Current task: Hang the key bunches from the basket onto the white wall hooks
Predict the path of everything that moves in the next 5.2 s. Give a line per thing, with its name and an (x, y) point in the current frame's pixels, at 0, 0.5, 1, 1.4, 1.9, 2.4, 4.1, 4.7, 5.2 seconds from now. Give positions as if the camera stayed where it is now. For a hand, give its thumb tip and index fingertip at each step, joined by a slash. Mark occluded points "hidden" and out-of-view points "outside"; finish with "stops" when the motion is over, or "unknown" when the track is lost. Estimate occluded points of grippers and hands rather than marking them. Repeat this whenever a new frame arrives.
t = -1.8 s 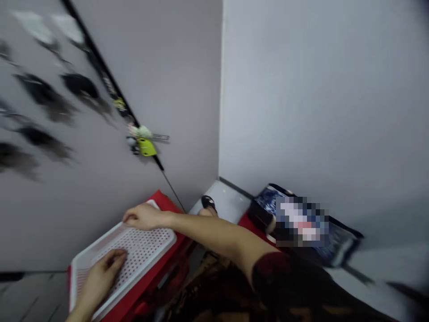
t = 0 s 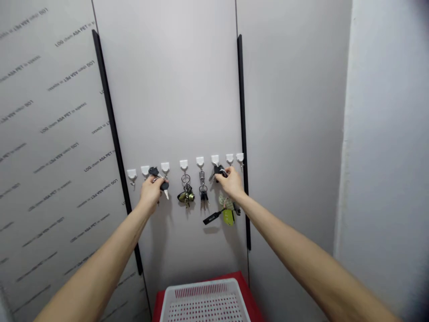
bunch of black and silver keys: (163, 186) (191, 191) (184, 192) (177, 166) (175, 156) (191, 291) hidden hidden hidden
key bunch with olive-gold charms: (186, 194) (193, 196) (188, 195) (187, 176) (187, 170) (197, 303) hidden hidden hidden
black keys on a silver clip: (203, 192) (203, 192) (203, 192) (203, 192) (200, 190) (208, 183) hidden hidden hidden
bunch of long black-headed keys: (218, 171) (222, 172) (206, 196) (196, 279) hidden hidden hidden hidden hidden
key bunch with wide black heads: (232, 179) (232, 179) (232, 179) (232, 179) (232, 179) (232, 179) (242, 143) hidden hidden
black strap keychain with lime tag and charms: (227, 211) (239, 206) (222, 233) (208, 316) outside stops
left hand: (164, 178)/(165, 179) (193, 200)/(194, 200) (185, 183)/(184, 184) (180, 159)/(178, 160) (179, 150)/(176, 151) (193, 280)/(196, 282) outside (165, 280)/(170, 285) (189, 286)/(194, 291)
right hand: (217, 175)/(221, 172) (226, 167)/(226, 170) (210, 191)/(208, 191) (199, 285)/(195, 285) (200, 179)/(201, 182) (204, 174)/(201, 179) (240, 142)/(232, 137) (209, 257)/(209, 263) (202, 274)/(205, 281)

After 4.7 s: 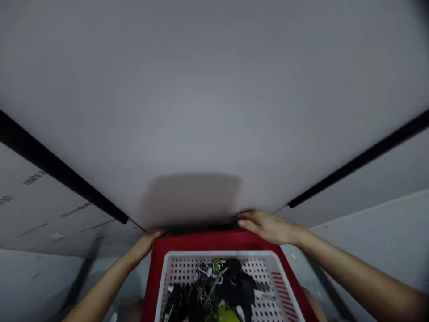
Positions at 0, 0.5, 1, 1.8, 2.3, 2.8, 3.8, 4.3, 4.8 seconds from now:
left hand: (163, 231)/(171, 233) (197, 238)/(203, 238) (209, 240)/(216, 236) outside unknown
right hand: (240, 222)/(234, 224) (218, 230)/(217, 230) (216, 236)/(206, 233) outside unknown

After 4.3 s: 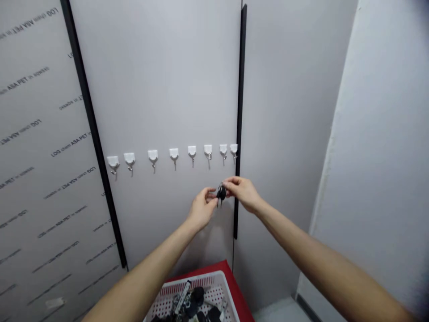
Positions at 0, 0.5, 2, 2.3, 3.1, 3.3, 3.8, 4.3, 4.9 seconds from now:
bunch of long black-headed keys: (221, 193) (233, 168) (235, 171) stops
black strap keychain with lime tag and charms: hidden hidden (186, 319) (198, 297) (189, 292) (185, 288) (212, 268) (224, 208) (221, 211)
left hand: (216, 202)/(217, 194) (216, 206)/(217, 198) (188, 259)/(193, 262) (189, 313)/(192, 301) (186, 262)/(184, 271) (190, 250)/(188, 255) (221, 244)/(220, 228) (229, 188)/(232, 193) (198, 271)/(201, 265)
right hand: (222, 184)/(223, 186) (238, 159)/(237, 159) (182, 304)/(184, 305) (198, 269)/(198, 282) (211, 257)/(211, 258) (195, 279)/(184, 265) (212, 203)/(206, 211) (225, 163)/(224, 173) (217, 240)/(211, 228)

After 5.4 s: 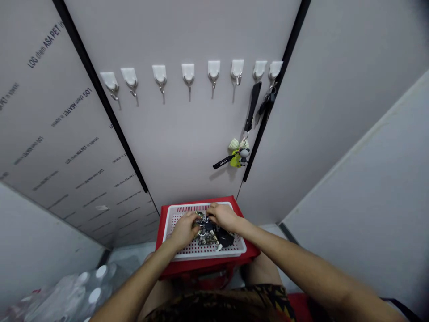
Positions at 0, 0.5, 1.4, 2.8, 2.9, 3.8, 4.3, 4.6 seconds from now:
black keys on a silver clip: hidden (211, 205) (237, 157) (231, 120) stops
key bunch with round black head: hidden hidden hidden (213, 225) (219, 217) (212, 122) (212, 107) (211, 106)
left hand: (198, 228)/(202, 221) (205, 206)/(211, 199) (227, 143)/(224, 138) (214, 232)/(217, 222) (216, 229)/(218, 214) (210, 122)/(215, 128) (209, 111)/(212, 117) (206, 196)/(208, 193)
right hand: (210, 217)/(207, 217) (211, 199)/(213, 201) (236, 136)/(229, 149) (227, 222)/(226, 223) (226, 212)/(222, 214) (218, 103)/(217, 105) (219, 89)/(214, 89) (219, 190)/(212, 187)

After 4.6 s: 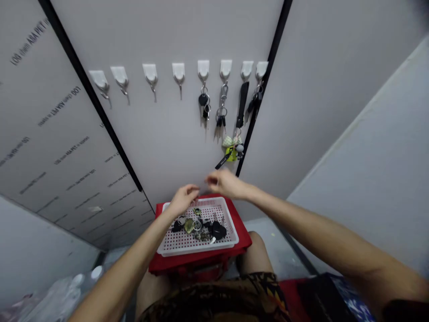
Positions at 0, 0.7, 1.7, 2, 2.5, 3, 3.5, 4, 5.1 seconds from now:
key bunch with olive-gold charms: (191, 226) (191, 226) (191, 226) (191, 226) (191, 226) (191, 226) (194, 225) (195, 214) (152, 108)
key bunch with wide black heads: (218, 231) (212, 228) (184, 128) (178, 96) (183, 107) stops
left hand: (199, 191)/(201, 189) (201, 226)/(205, 223) (186, 137)/(187, 138) (179, 102)/(183, 108) (184, 204)/(187, 201) (184, 227)/(187, 222) (186, 224)/(188, 216) (195, 206)/(199, 209) (144, 83)/(139, 82)
right hand: (212, 185)/(205, 183) (220, 225)/(216, 229) (189, 110)/(185, 112) (185, 80)/(179, 80) (201, 195)/(195, 193) (200, 215)/(197, 214) (201, 205)/(203, 207) (204, 184)/(207, 187) (151, 87)/(152, 93)

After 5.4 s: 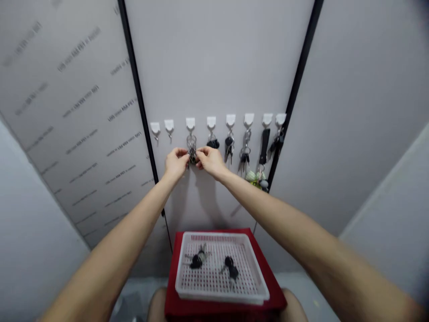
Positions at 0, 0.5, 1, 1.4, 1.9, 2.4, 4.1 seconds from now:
bunch of black and silver keys: (198, 259) (198, 259) (198, 259) (198, 259) (198, 259) (198, 259) (196, 229)
small bunch of black-headed keys: (231, 268) (232, 268) (225, 271) (182, 195) (166, 141) (171, 147) (171, 147)
left hand: (189, 156)/(188, 154) (217, 265)/(219, 264) (215, 266)/(217, 252) (189, 195)/(191, 197) (170, 140)/(169, 145) (187, 224)/(190, 221) unknown
right hand: (197, 154)/(194, 154) (236, 271)/(227, 267) (229, 261)/(226, 265) (185, 190)/(183, 189) (172, 134)/(168, 135) (197, 232)/(192, 231) (200, 234)/(203, 234)

